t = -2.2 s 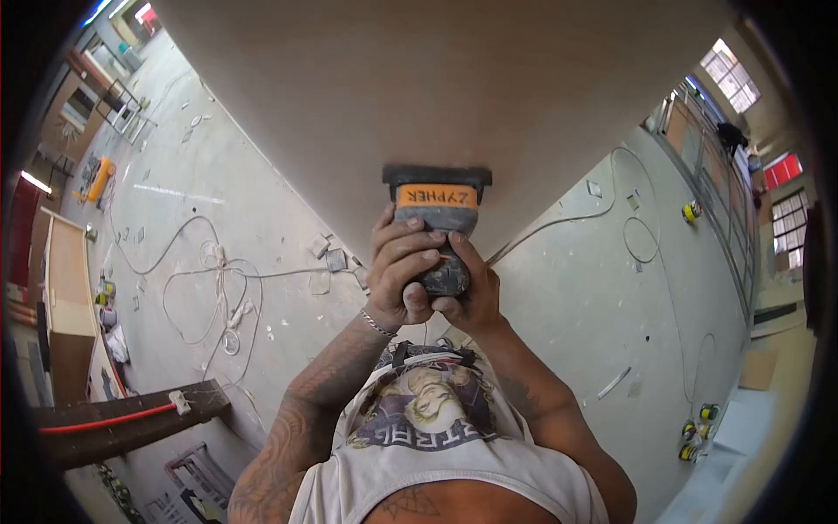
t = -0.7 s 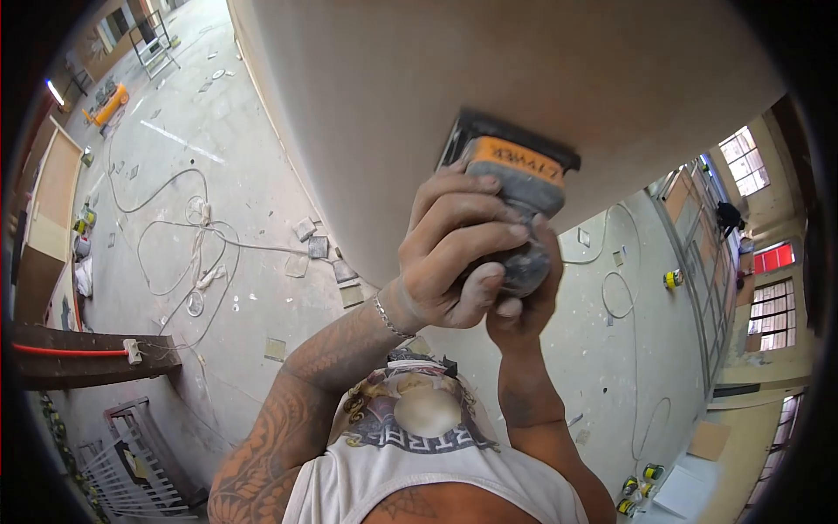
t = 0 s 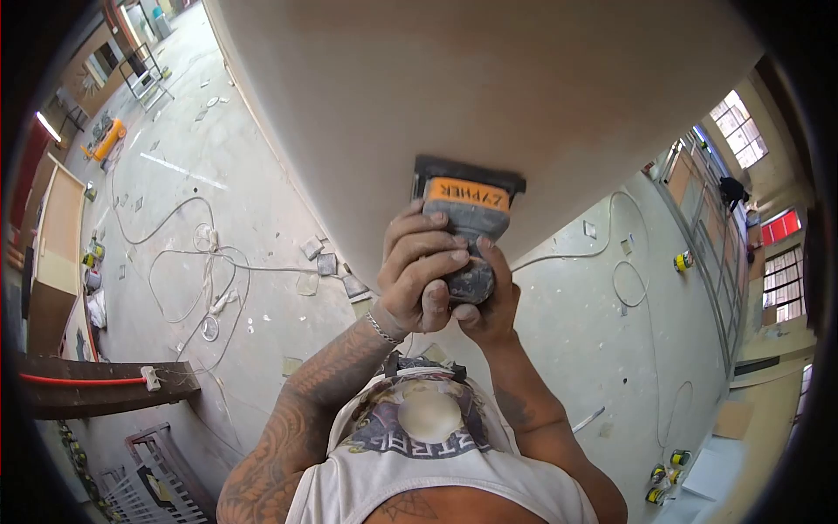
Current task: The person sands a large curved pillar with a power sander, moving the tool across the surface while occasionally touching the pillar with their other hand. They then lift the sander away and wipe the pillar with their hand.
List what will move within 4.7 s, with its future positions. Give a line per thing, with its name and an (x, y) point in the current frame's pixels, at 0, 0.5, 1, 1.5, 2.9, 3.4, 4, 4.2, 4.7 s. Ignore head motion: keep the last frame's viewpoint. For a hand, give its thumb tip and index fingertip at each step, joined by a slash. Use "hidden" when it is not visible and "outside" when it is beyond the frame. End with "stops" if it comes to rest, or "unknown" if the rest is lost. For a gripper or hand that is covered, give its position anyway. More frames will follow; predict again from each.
orange and black power sander: (465, 223) (464, 207) (472, 170) (445, 199) (498, 162) (459, 212) (446, 249) (460, 229) (486, 187)
left hand: (442, 285)/(462, 255) (421, 270)/(447, 236) (410, 242)/(442, 192) (393, 274)/(421, 228) (420, 244)/(463, 184) (416, 277)/(445, 245) (425, 298)/(441, 276) (430, 290)/(451, 261) (432, 257)/(464, 212)
right hand: (451, 322)/(483, 240) (429, 316)/(481, 216) (418, 308)/(493, 178) (402, 311)/(450, 218) (429, 303)/(505, 167) (420, 317)/(462, 230) (425, 325)/(449, 265) (431, 324)/(464, 246) (439, 310)/(500, 188)

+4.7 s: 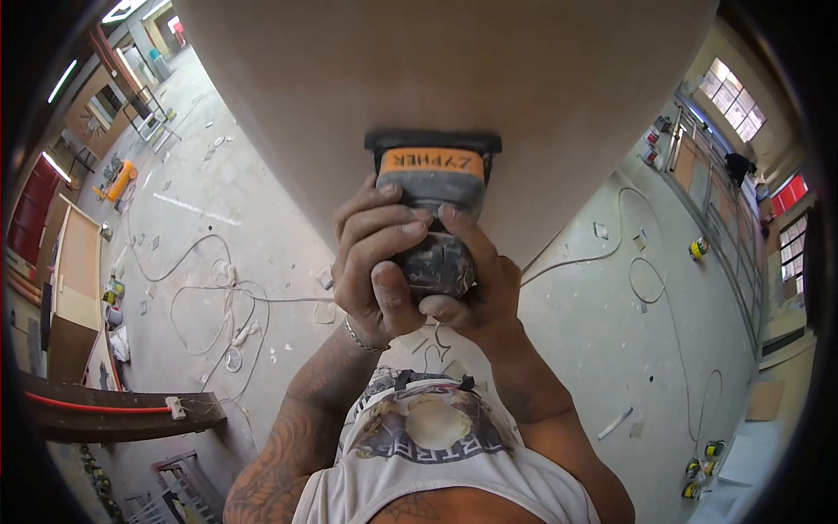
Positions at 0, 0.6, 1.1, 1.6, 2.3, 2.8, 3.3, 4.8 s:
orange and black power sander: (432, 203) (418, 213) (425, 266) (475, 185) (475, 254) (456, 270) (455, 145) (412, 158)
left hand: (383, 271)/(415, 229) (378, 273)/(407, 238) (409, 310)/(423, 293) (492, 281)/(484, 251) (495, 320)/(492, 294) (469, 329)/(469, 308) (497, 254)/(497, 213) (414, 258)/(433, 222)
right hand: (407, 319)/(450, 202) (401, 319)/(436, 220) (421, 326)/(442, 280) (526, 291)/(535, 262) (498, 318)/(511, 280) (465, 322)/(485, 287) (506, 261)/(543, 199) (433, 285)/(489, 198)

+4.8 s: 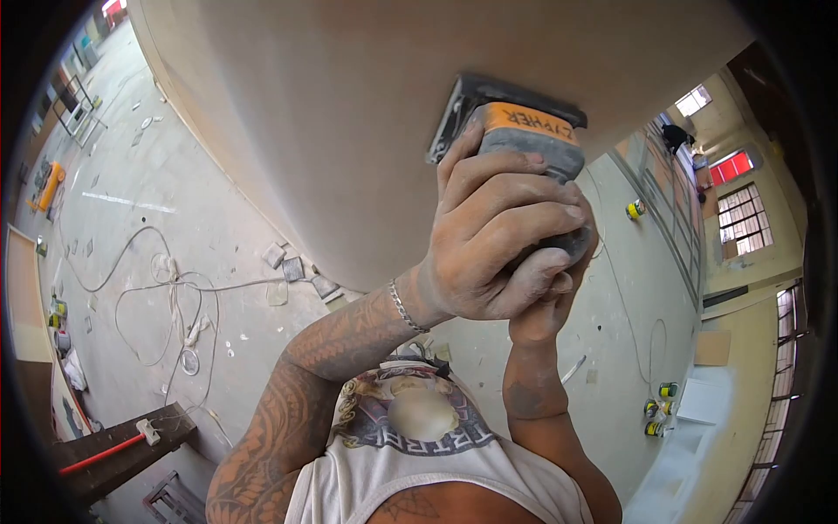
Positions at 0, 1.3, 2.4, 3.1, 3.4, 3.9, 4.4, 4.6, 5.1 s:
orange and black power sander: (524, 151) (475, 200) (508, 203) (543, 198) (500, 227) (578, 195) (479, 243) (492, 236) (569, 201)
left hand: (555, 256)/(562, 221) (472, 273)/(483, 240) (517, 289)/(514, 251) (549, 279)/(549, 244) (505, 288)/(508, 266) (578, 270)/(574, 232) (481, 292)/(487, 272) (491, 289)/(500, 265) (575, 266)/(580, 228)
right hand: (560, 278)/(568, 193) (465, 306)/(504, 215) (501, 313)/(525, 221) (534, 307)/(555, 214) (501, 310)/(513, 238) (553, 304)/(579, 199) (480, 314)/(487, 248) (487, 311)/(502, 240) (559, 304)/(579, 200)

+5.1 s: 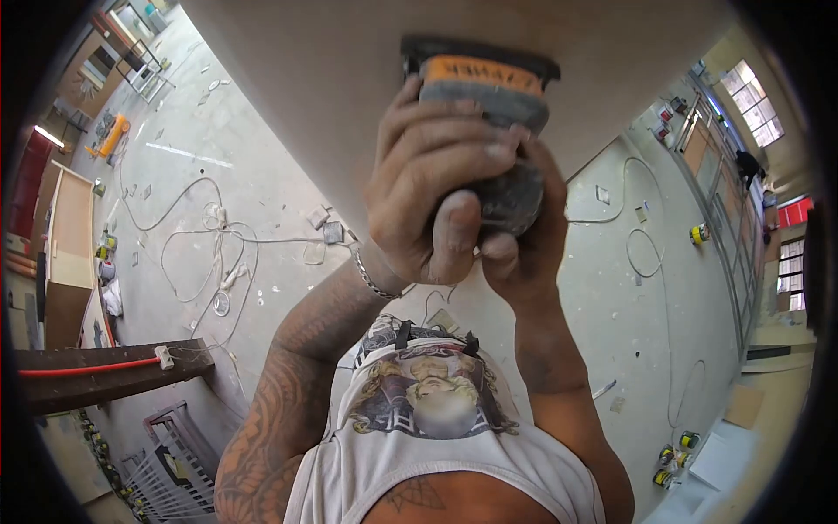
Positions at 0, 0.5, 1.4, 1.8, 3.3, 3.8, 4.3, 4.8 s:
orange and black power sander: (482, 121) (447, 210) (444, 188) (443, 190) (448, 187) (439, 217) (545, 78) (515, 179)
left hand: (473, 206)/(500, 158) (439, 262)/(455, 244) (421, 250)/(443, 223) (417, 250)/(433, 223) (423, 260)/(438, 224) (428, 264)/(439, 246) (613, 214)/(621, 172) (534, 262)/(535, 237)
right hand: (472, 269)/(530, 135) (445, 285)/(468, 223) (435, 278)/(457, 202) (427, 276)/(455, 200) (426, 287)/(455, 205) (431, 288)/(451, 229) (586, 250)/(604, 148) (540, 255)/(547, 216)

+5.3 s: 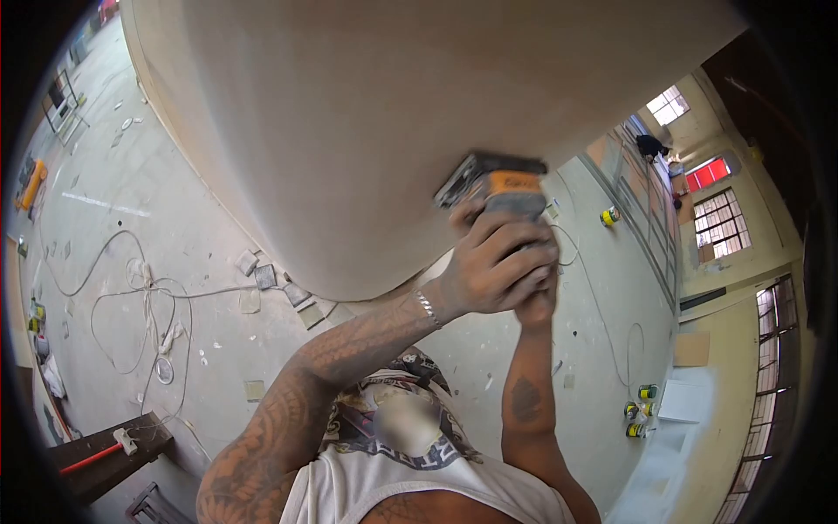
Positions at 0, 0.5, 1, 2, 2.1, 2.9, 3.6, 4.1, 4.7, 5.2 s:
orange and black power sander: (503, 196) (501, 196) (542, 172) (484, 211) (470, 223) (539, 191) (488, 230) (570, 190) (459, 250) (581, 193)
left hand: (541, 270)/(546, 258) (534, 268)/(542, 252) (568, 248)/(575, 225) (470, 282)/(471, 251) (458, 287)/(459, 257) (535, 263)/(533, 226) (497, 282)/(494, 262) (577, 262)/(566, 220) (467, 293)/(466, 273) (581, 263)/(575, 213)
right hand: (536, 265)/(538, 222) (520, 268)/(532, 223) (560, 263)/(565, 190) (470, 302)/(491, 222) (454, 306)/(474, 230) (520, 298)/(527, 196) (477, 305)/(489, 239) (547, 289)/(561, 193) (453, 310)/(459, 257) (553, 289)/(569, 187)

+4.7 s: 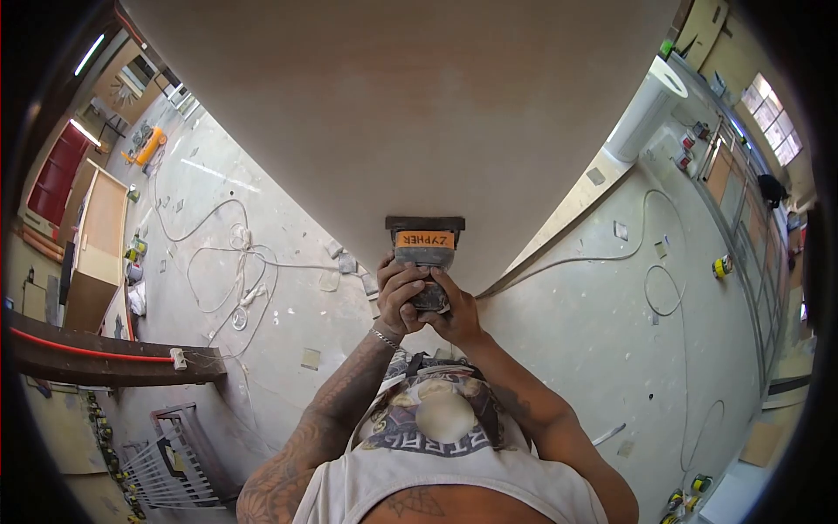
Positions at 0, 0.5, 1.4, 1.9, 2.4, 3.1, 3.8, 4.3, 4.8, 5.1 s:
orange and black power sander: (426, 258) (382, 174) (425, 265) (396, 192) (412, 225) (433, 255) (347, 94) (379, 242) (361, 196) (392, 138)
left hand: (410, 303)/(421, 283) (311, 265)/(348, 202) (411, 307)/(420, 289) (362, 274)/(370, 220) (411, 308)/(391, 273) (463, 291)/(422, 288) (380, 133)/(163, 116) (411, 276)/(360, 275) (414, 253)/(351, 233) (462, 205)/(380, 157)
right hand: (414, 321)/(434, 267) (357, 303)/(403, 170) (416, 323)/(433, 273) (389, 302)/(434, 197) (402, 309)/(421, 234) (497, 329)/(498, 306) (513, 384)/(511, 384) (506, 384)/(506, 383) (502, 379)/(502, 377) (512, 359)/(512, 357)

